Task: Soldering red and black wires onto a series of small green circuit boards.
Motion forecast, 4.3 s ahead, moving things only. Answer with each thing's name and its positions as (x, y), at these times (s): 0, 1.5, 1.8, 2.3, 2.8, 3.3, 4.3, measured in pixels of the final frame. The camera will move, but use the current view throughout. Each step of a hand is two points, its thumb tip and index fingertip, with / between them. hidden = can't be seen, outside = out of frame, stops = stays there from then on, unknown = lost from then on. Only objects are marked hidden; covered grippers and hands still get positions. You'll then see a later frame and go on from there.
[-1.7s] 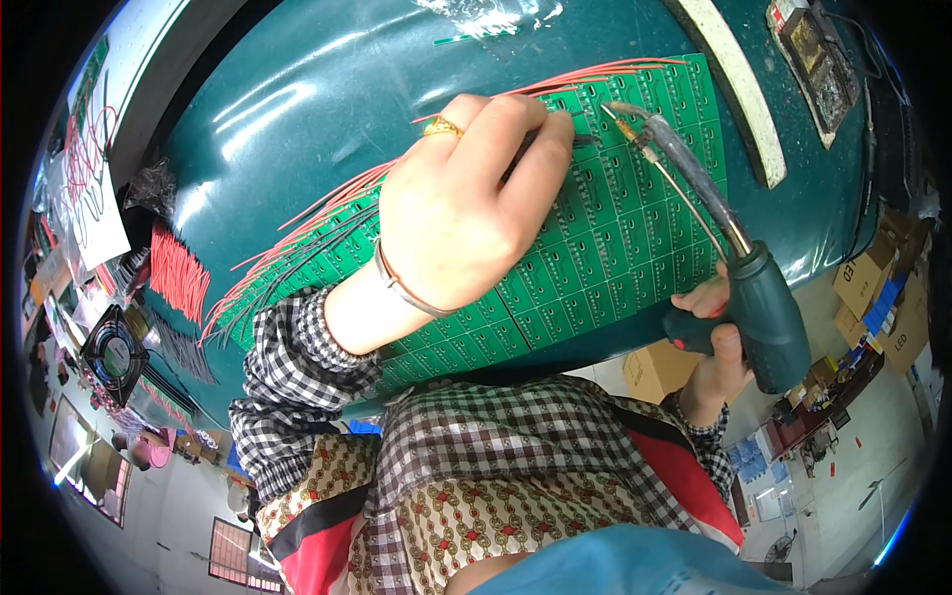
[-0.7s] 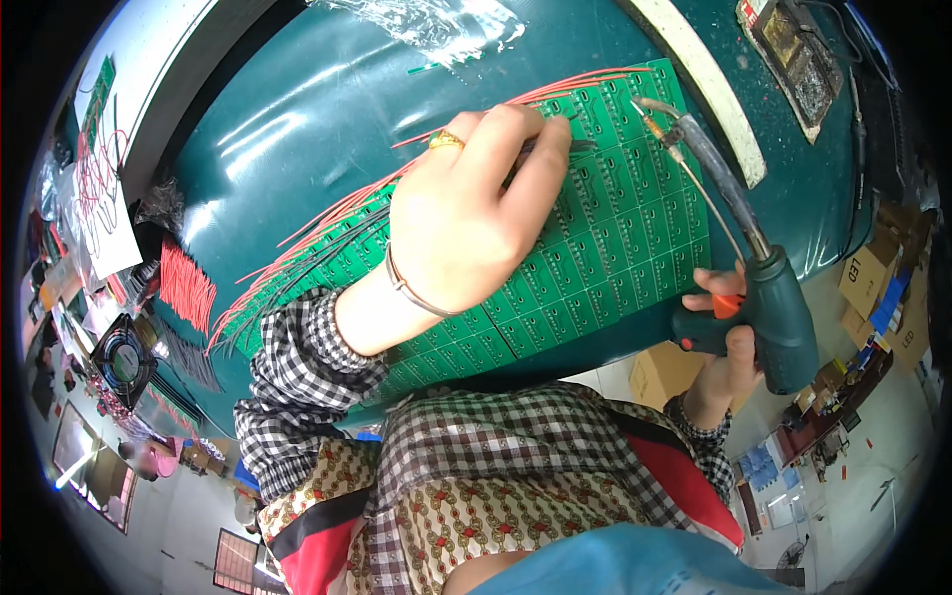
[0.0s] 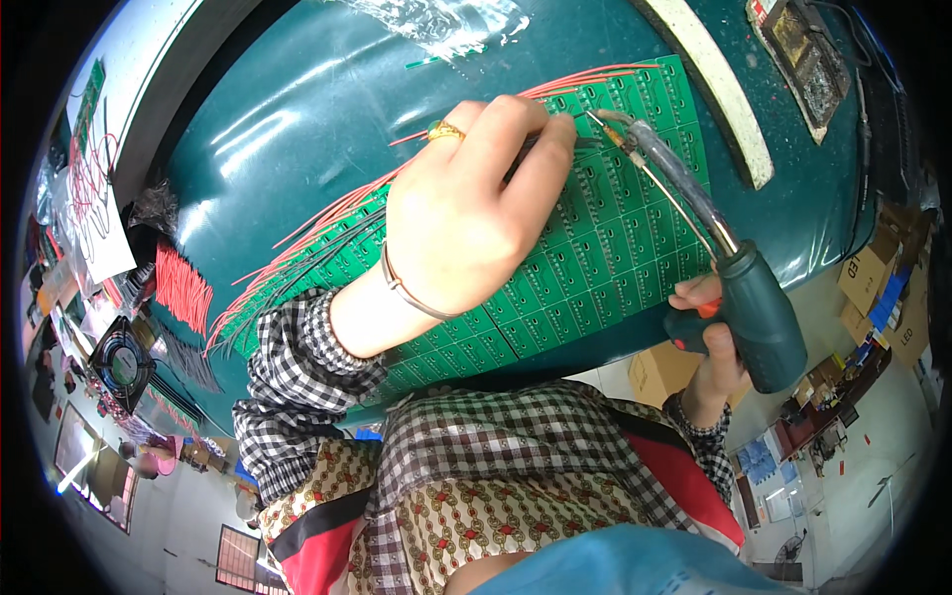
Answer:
dark green soldering gun: (750, 295) (761, 295) (755, 293) (761, 294) (777, 294) (803, 297) (767, 299)
left hand: (528, 156)/(559, 126) (526, 148)/(562, 124) (526, 150)/(564, 124) (526, 147)/(564, 123) (518, 151)/(558, 125) (518, 154)/(573, 125) (546, 144)/(586, 118)
right hand: (712, 334)/(714, 255) (723, 335)/(724, 254) (716, 332)/(717, 256) (731, 334)/(725, 255) (750, 342)/(740, 254) (781, 334)/(762, 253) (731, 333)/(732, 256)

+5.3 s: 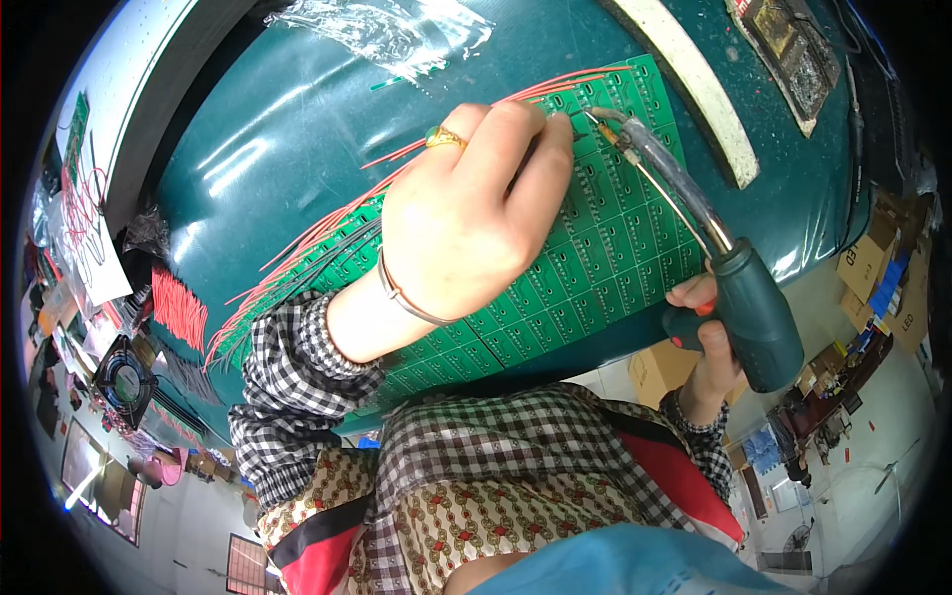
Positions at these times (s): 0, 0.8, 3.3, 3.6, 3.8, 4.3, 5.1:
dark green soldering gun: (747, 292) (792, 303) (759, 295) (768, 296) (772, 297) (795, 304) (787, 305)
right hand: (699, 329)/(704, 263) (766, 347)/(754, 256) (723, 327)/(725, 253) (733, 333)/(734, 253) (741, 334)/(736, 255) (768, 335)/(761, 258) (760, 334)/(756, 257)

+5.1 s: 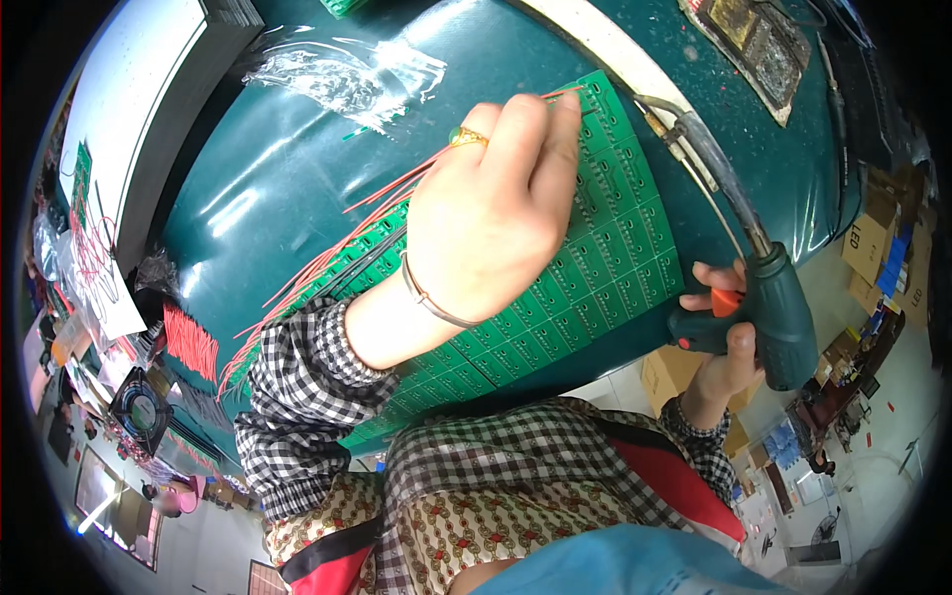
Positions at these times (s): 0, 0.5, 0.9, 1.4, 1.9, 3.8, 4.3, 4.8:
dark green soldering gun: (773, 296) (760, 294) (759, 294) (756, 290) (751, 286) (790, 282) (791, 267) (777, 218)
left hand: (534, 161)/(559, 100) (535, 159)/(557, 107) (534, 159)/(555, 110) (533, 165)/(552, 109) (532, 167)/(551, 111) (486, 182)/(525, 159) (456, 165)/(443, 117) (354, 217)/(342, 183)
right hand: (746, 329)/(739, 252) (731, 333)/(722, 254) (730, 332)/(719, 254) (727, 328)/(716, 253) (720, 323)/(711, 252) (805, 315)/(772, 245) (802, 297)/(773, 228) (816, 236)/(783, 186)

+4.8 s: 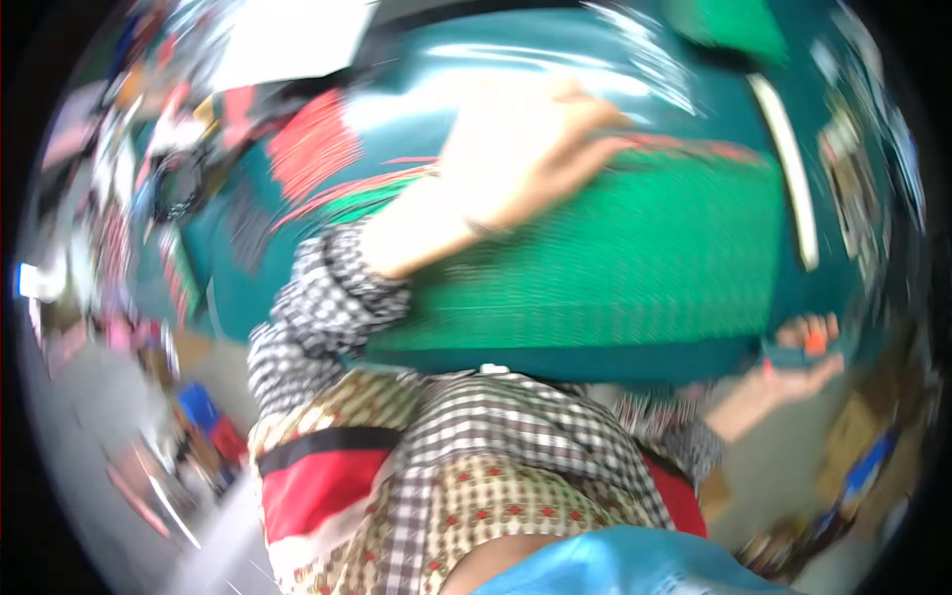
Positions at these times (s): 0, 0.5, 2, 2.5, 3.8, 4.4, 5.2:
dark green soldering gun: (815, 348) (827, 328) (840, 355) (865, 359) (820, 358) (792, 325) (795, 330)
small bunch of red wires: hidden hidden hidden hidden (397, 55) (532, 146) (486, 47)
left hand: (607, 152)/(613, 126) (146, 349)/(152, 348) (517, 172)/(521, 159) (286, 199)/(286, 184) (375, 81)/(383, 56) (525, 160)/(519, 132) (511, 70)/(528, 79)
right hand: (839, 368)/(827, 327) (856, 349)/(849, 306) (851, 373)/(842, 330) (874, 376)/(873, 338) (830, 379)/(816, 326) (809, 343)/(782, 295) (803, 354)/(777, 311)

